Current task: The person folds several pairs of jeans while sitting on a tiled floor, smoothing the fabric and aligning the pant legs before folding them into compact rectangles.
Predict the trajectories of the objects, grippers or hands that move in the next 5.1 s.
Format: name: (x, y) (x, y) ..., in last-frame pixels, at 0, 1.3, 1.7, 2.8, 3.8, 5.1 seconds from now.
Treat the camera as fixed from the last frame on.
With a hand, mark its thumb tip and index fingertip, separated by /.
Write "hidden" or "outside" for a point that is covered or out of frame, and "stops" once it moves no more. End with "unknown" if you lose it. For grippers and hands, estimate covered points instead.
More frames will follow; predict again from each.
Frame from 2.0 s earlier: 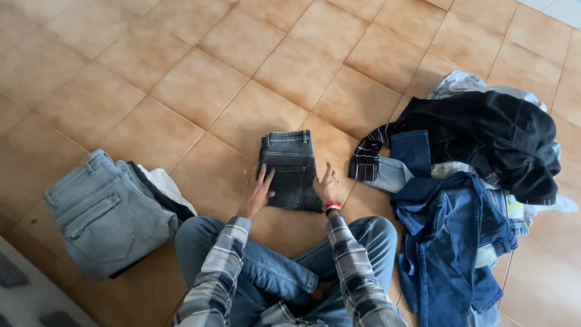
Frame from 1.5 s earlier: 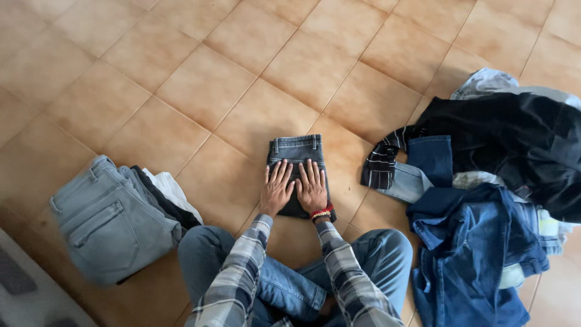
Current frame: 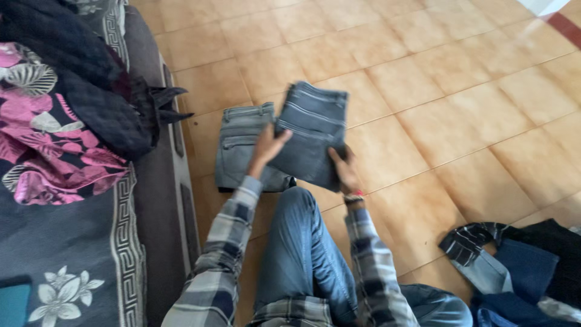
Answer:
folded dark grey jeans: (310, 136) (242, 154) stops
dark blue ripped jeans: (513, 311) (513, 311) (513, 311) outside (514, 316) (438, 255)
left hand: (290, 132)/(280, 124) (368, 181)/(371, 170) (436, 251)/(441, 245) (490, 308)/(492, 305) (413, 236)/(412, 228) (361, 167)/(344, 154)
right hand: (331, 149)/(337, 144) (383, 189)/(386, 183) (478, 263)/(482, 259) outside (459, 271)/(470, 267) (477, 276)/(486, 272)

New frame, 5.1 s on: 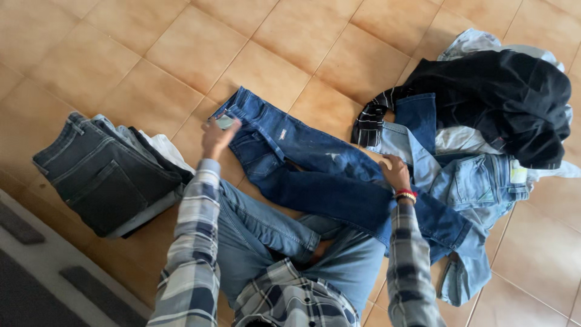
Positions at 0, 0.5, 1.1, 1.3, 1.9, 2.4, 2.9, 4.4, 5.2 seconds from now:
dark blue ripped jeans: (329, 177) (329, 174) (292, 145) (288, 145) (299, 134) (287, 134) (291, 126) (286, 123) (279, 123)
left hand: (234, 120)/(210, 115) (262, 129)/(271, 124) (184, 137)/(187, 134) (191, 155)/(196, 149) (189, 141)/(200, 124) (207, 177)/(206, 160) (227, 142)/(225, 117) (181, 99)/(176, 100) (189, 154)/(197, 147)
right hand: (378, 161)/(383, 153) (374, 162)/(378, 158) (377, 90)/(381, 80) (367, 144)/(371, 130) (403, 149)/(403, 144) (378, 176)/(384, 160) (402, 132)/(408, 134) (412, 148)/(426, 153) (431, 142)/(436, 147)

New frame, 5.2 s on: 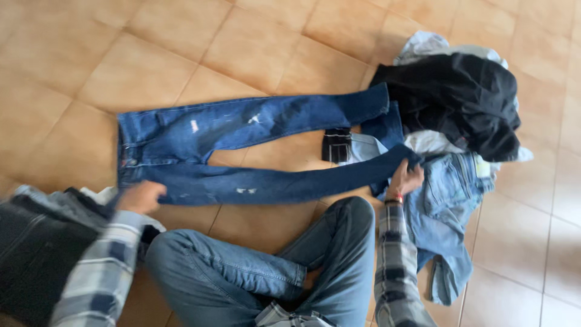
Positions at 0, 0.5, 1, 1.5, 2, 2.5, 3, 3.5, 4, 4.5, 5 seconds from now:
dark blue ripped jeans: (250, 153) (249, 115) (259, 122) (252, 138) (237, 162) (252, 162) (265, 158) (258, 151) (252, 159) (237, 166) (237, 162)
left hand: (154, 201)/(162, 191) (174, 121)/(163, 112) (157, 153)/(144, 161) (157, 147)/(147, 159) (137, 181)/(113, 194) (230, 163)/(223, 149) (221, 155)/(217, 134) (217, 132)/(217, 128) (286, 169)/(281, 149) (305, 146)/(319, 149) (305, 152)/(291, 143)
right hand: (407, 156)/(413, 160) (368, 100)/(368, 105) (363, 109)/(365, 116) (368, 128)/(372, 129) (369, 160)/(394, 159) (374, 150)/(382, 152) (399, 154)/(401, 158) (387, 154)/(397, 154) (390, 152)/(403, 153) (324, 155)/(332, 146) (330, 165)/(331, 148)

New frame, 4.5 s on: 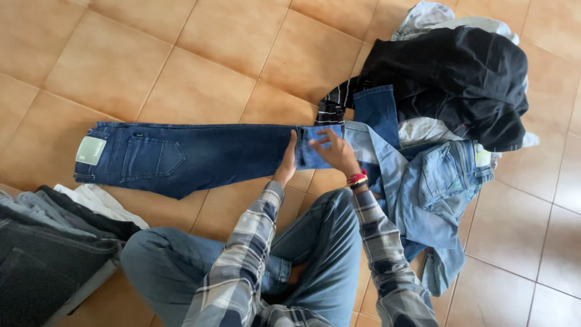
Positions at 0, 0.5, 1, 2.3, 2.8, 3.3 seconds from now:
dark blue ripped jeans: (218, 156) (218, 152) (224, 150) (218, 153) (259, 153) (241, 159)
left hand: (293, 132)/(308, 134) (292, 139)/(277, 130) (316, 169)/(306, 147) (263, 152)/(252, 132) (301, 153)/(299, 134) (227, 142)/(218, 126)
right hand: (311, 144)/(320, 133) (320, 152)/(321, 134) (331, 145)/(338, 150) (291, 145)/(308, 135) (311, 134)/(323, 128) (251, 152)/(253, 134)

